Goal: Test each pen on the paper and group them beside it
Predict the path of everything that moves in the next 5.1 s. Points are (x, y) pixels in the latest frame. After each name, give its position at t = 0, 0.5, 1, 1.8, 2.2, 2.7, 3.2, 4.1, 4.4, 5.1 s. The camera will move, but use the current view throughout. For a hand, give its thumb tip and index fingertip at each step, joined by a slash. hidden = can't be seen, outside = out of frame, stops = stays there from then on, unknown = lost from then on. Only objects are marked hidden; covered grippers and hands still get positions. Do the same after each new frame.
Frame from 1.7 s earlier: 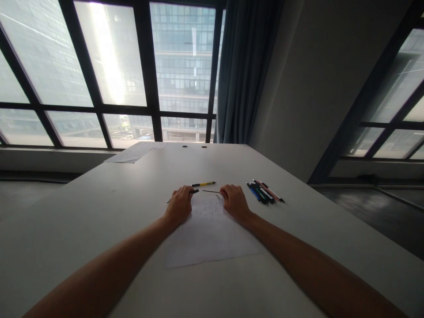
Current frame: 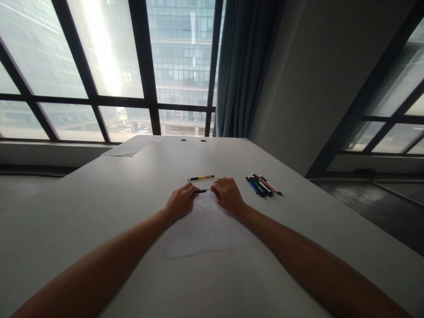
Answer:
green pen with black grip: (190, 193) (193, 194) (191, 192) (195, 194) (194, 194) (195, 195) (195, 195) (197, 195) (206, 187) (221, 192)
right hand: (212, 188)/(211, 191) (218, 183)/(216, 177) (216, 186)/(214, 187) (209, 190)/(209, 194) (209, 192)/(209, 192) (209, 195)/(208, 194) (210, 194)/(211, 195) (209, 193)/(212, 197) (220, 181)/(219, 184) (204, 203)/(212, 199)

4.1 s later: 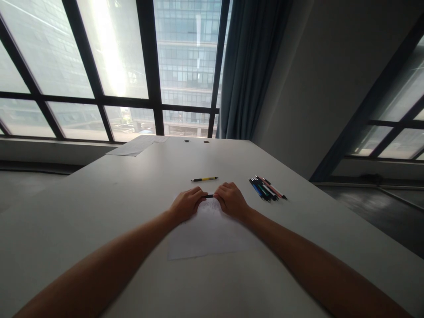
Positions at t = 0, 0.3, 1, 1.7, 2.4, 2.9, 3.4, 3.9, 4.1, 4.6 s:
green pen with black grip: (200, 196) (210, 189) (225, 194) (224, 197) (234, 185) (232, 195) (232, 188) (216, 194) (216, 193) (228, 184)
left hand: (205, 198)/(209, 196) (200, 193)/(203, 189) (198, 191)/(201, 193) (201, 197)/(202, 200) (201, 199)/(203, 202) (201, 199)/(203, 202) (201, 199)/(204, 202) (213, 215)/(219, 201) (213, 215)/(220, 203) (203, 203)/(219, 199)
right hand: (213, 195)/(216, 199) (224, 183)/(223, 186) (208, 205)/(216, 201) (205, 210)/(215, 207) (220, 184)/(225, 188) (218, 205)/(222, 205) (218, 192)/(219, 196) (219, 190)/(214, 180) (218, 190)/(214, 179) (223, 177)/(220, 171)

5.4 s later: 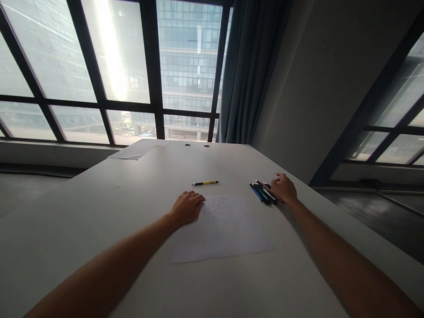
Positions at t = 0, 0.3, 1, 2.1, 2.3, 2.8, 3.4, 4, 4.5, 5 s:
yellow pen with black grip: (205, 183) (205, 183) (201, 192) (201, 198) stops
left hand: (201, 203)/(205, 203) (200, 204)/(204, 206) (204, 194)/(207, 191) (204, 199)/(202, 199) (203, 200)/(201, 200) (203, 198)/(202, 199) stops
right hand: (274, 180)/(276, 174) (223, 181)/(220, 176) (207, 204)/(206, 199) (218, 195)/(218, 205) (217, 198)/(213, 200) (216, 197)/(215, 197) (215, 196)/(216, 193) (225, 190)/(223, 190) (229, 192)/(222, 191) (215, 197)/(214, 199)

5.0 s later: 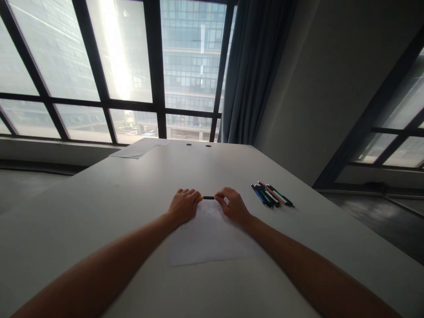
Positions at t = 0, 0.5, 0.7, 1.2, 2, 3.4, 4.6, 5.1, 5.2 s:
yellow pen with black grip: (199, 198) (193, 202) (190, 199) (186, 200) (185, 200) (189, 200) (191, 194) (193, 198) (193, 198)
thin pen refill: hidden hidden (208, 202) (207, 199) (207, 202) (217, 198) (207, 189) (210, 194) (211, 195)
left hand: (201, 197)/(200, 200) (209, 206)/(209, 203) (207, 202)/(202, 202) (206, 200)/(201, 202) (208, 202)/(200, 204) (197, 201)/(199, 199) (197, 193)/(201, 191) (199, 196)/(203, 196) (200, 197)/(203, 196)
right hand: (216, 197)/(215, 200) (213, 203)/(212, 204) (215, 202)/(214, 204) (221, 196)/(220, 197) (226, 194)/(224, 194) (223, 202)/(224, 203) (224, 196)/(224, 195) (222, 200)/(222, 199) (222, 200)/(223, 202)

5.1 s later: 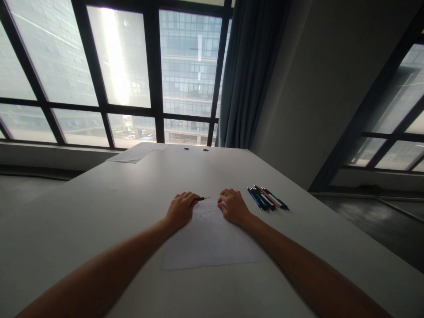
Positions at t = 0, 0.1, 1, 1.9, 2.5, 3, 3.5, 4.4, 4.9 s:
yellow pen with black grip: (189, 202) (189, 202) (193, 205) (193, 205) (194, 205) (196, 205) stops
small metal pen tip cone: hidden hidden hidden (215, 197) (211, 201) (211, 202) (211, 203) (212, 205) hidden
left hand: (196, 200)/(200, 200) (197, 201)/(200, 200) (201, 205)/(205, 204) (200, 204)/(203, 203) (201, 205)/(206, 204) (202, 206)/(206, 204) (202, 207)/(206, 205) (203, 209)/(208, 207) (205, 208)/(209, 205)
right hand: (219, 204)/(219, 203) (219, 204)/(220, 205) (210, 202)/(210, 205) (218, 197)/(216, 198) (211, 199)/(211, 201) (211, 200)/(211, 203) (209, 203)/(211, 204) (209, 206)/(210, 206) (211, 201)/(216, 211)

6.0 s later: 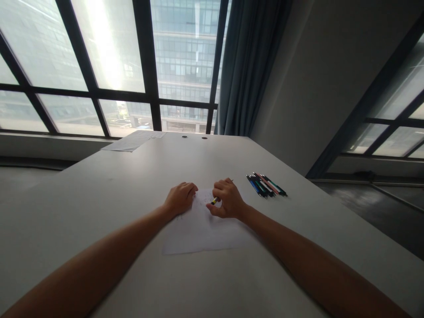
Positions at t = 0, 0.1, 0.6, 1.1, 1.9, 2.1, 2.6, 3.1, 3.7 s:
yellow pen with black grip: (222, 193) (220, 193) (227, 182) (223, 193) (224, 184) (228, 185) (213, 188) (212, 189) hidden
left hand: (194, 189)/(197, 192) (194, 190)/(197, 193) (196, 193)/(198, 196) (196, 193)/(197, 197) (196, 193)/(197, 197) (197, 193)/(198, 196) (207, 202)/(211, 193) (204, 203)/(211, 200) (199, 200)/(205, 201)
right hand: (204, 205)/(218, 202) (204, 205)/(217, 201) (224, 171)/(218, 183) (210, 199)/(214, 201) (211, 186)/(213, 191) (214, 181)/(214, 183) (215, 182)/(211, 176) (212, 182)/(211, 180) unknown

